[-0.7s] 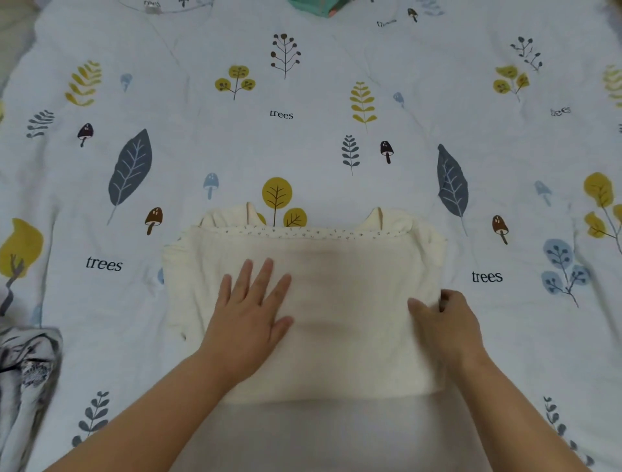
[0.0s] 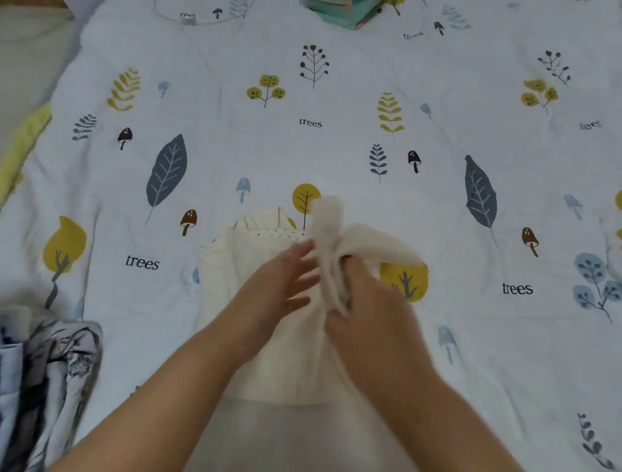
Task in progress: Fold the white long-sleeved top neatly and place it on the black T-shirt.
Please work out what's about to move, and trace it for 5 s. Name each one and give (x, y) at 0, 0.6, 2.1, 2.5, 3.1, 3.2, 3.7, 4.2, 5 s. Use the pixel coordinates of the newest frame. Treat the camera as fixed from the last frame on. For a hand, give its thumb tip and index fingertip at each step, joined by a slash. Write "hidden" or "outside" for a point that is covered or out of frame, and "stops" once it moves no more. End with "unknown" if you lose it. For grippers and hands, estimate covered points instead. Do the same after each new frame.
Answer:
white long-sleeved top: (306, 311) (278, 303) (246, 384) hidden hidden hidden hidden hidden hidden
left hand: (304, 243)/(331, 245) (243, 222)/(251, 221) (221, 352)/(197, 287) unknown
right hand: (336, 304)/(324, 270) (276, 343)/(259, 312) (279, 386)/(290, 340) unknown

